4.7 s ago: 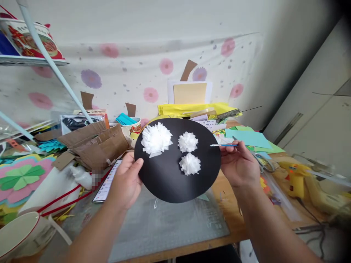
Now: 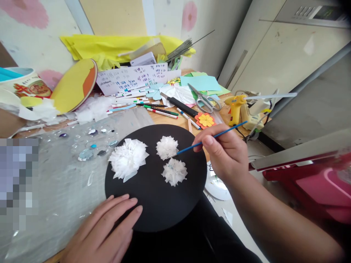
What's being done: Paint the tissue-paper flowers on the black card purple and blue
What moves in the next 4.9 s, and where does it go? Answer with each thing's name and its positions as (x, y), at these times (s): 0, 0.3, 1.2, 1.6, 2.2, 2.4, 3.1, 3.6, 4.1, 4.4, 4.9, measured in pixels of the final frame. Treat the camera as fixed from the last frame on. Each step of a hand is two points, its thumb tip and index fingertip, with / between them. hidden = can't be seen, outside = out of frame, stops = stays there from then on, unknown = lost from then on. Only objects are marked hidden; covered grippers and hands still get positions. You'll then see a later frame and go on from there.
round black card with white tissue-paper flowers: (156, 178) (157, 177) (158, 178) (158, 178) (160, 178) (167, 181) outside outside outside outside (19, 100)
thin blue paintbrush: (211, 138) (210, 139) (210, 155) (212, 148) (204, 139) (210, 146) (138, 41) (104, 120) (115, 94) (84, 63) (80, 79)
left hand: (125, 223)/(141, 210) (125, 223)/(141, 211) (127, 223)/(142, 210) (128, 223)/(143, 211) (135, 216)/(142, 231) (147, 212)/(156, 224) outside outside outside/(2, 131) outside/(5, 126) (7, 131)/(18, 129)
right hand: (205, 138)/(201, 144) (207, 135)/(205, 142) (197, 158)/(196, 163) (201, 154)/(199, 157) (207, 134)/(206, 136) (214, 140)/(212, 140) (128, 16)/(140, 52) (96, 119)/(106, 125) (108, 87)/(117, 96) (80, 74)/(74, 69) (75, 93)/(55, 85)

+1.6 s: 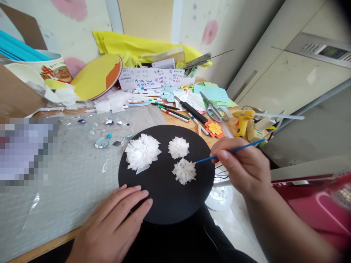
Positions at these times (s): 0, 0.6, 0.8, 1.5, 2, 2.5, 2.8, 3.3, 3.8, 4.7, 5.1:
round black card with white tissue-paper flowers: (167, 175) (169, 175) (178, 178) outside (20, 69) (26, 75) (42, 76) (58, 82) (60, 82) (63, 83) (65, 83)
thin blue paintbrush: (229, 152) (216, 144) (221, 151) (185, 53) (128, 113) (146, 91) (141, 64) (133, 75) (132, 77) (131, 83) (139, 81)
left hand: (135, 213)/(152, 204) (146, 207)/(149, 223) (159, 204)/(163, 218) outside (36, 104)/(31, 105) (36, 106)/(35, 107) (40, 107)/(39, 104) (46, 109)/(48, 108) (48, 109)/(53, 109) (54, 110)/(52, 107) (52, 110)/(56, 109)
right hand: (219, 155)/(216, 159) (220, 139)/(217, 142) (226, 146)/(223, 146) (185, 34)/(182, 61) (122, 111)/(128, 118) (142, 85)/(146, 93) (132, 71)/(130, 67) (120, 86)/(110, 77) (118, 89)/(97, 73) (126, 91)/(108, 79) (126, 92)/(109, 78)

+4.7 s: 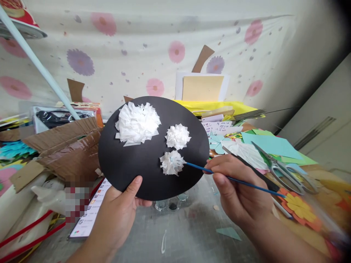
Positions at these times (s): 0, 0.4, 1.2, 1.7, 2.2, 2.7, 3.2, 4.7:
thin blue paintbrush: (233, 179) (245, 181) (234, 195) (231, 191) (222, 214) (212, 218) (216, 221) (224, 175)
left hand: (149, 175)/(141, 163) (148, 175)/(143, 166) (148, 175)/(144, 170) (149, 176)/(145, 172) unknown
right hand: (218, 177)/(215, 175) (219, 178)/(216, 175) (215, 187)/(207, 188) (215, 187)/(207, 187) (205, 203)/(198, 205) (199, 205)/(190, 208) (202, 206)/(192, 206) (216, 176)/(212, 175)

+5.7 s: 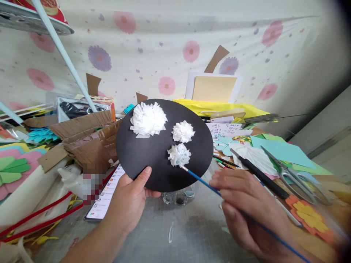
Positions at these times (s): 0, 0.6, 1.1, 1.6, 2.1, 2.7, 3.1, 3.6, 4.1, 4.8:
round black card with white tissue-paper flowers: (165, 145) (167, 142) (167, 142) (168, 140) (155, 139) (138, 137) (143, 140) (143, 138) (148, 141) (153, 143)
thin blue paintbrush: (243, 213) (232, 163) (237, 162) (242, 161) (231, 153) (240, 149) (198, 165) (188, 159) (191, 157) (193, 155)
left hand: (156, 166)/(152, 159) (156, 170)/(154, 166) (156, 170)/(153, 164) (159, 171)/(156, 173) unknown
right hand: (218, 199)/(213, 199) (226, 160)/(225, 161) (231, 163)/(229, 160) (231, 160)/(231, 160) (232, 149)/(231, 150) (238, 148)/(236, 150) (192, 165)/(193, 169) (185, 158)/(187, 161) (187, 157)/(188, 161) (189, 157)/(186, 159)

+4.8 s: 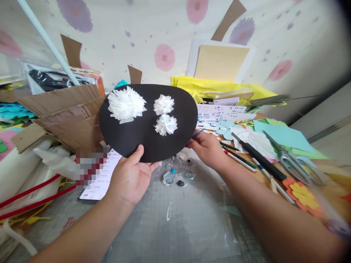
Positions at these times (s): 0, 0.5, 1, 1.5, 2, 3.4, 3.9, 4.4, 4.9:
round black card with white tissue-paper flowers: (149, 123) (149, 123) (149, 123) (159, 129) (158, 128) (158, 128) (157, 128) (157, 129) (154, 125)
thin blue paintbrush: (193, 137) (193, 138) (194, 140) (200, 136) (197, 138) (200, 137) (199, 138) (199, 138) (206, 137)
left hand: (149, 143)/(142, 131) (150, 143)/(142, 130) (149, 143)/(141, 130) (152, 145)/(148, 133) (152, 145)/(150, 134) (152, 144)/(146, 132) (152, 144)/(146, 130) (152, 144)/(145, 130) (150, 143)/(142, 126)
right hand: (189, 139)/(185, 142) (189, 140)/(186, 143) (190, 140)/(188, 143) (191, 140)/(190, 143) (191, 140)/(190, 142) (194, 139)/(194, 142) (193, 140)/(192, 143) (192, 141)/(192, 144) (205, 131)/(205, 135)

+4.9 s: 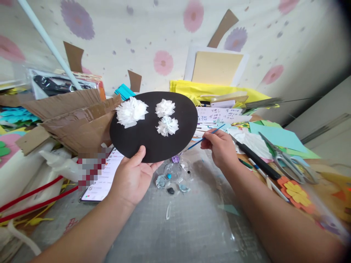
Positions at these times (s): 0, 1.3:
round black card with white tissue-paper flowers: (154, 127) (177, 135)
thin blue paintbrush: (204, 139) outside
left hand: (151, 144)/(142, 129) (159, 156)/(153, 145)
right hand: (202, 133)/(203, 137) (318, 138)/(307, 140)

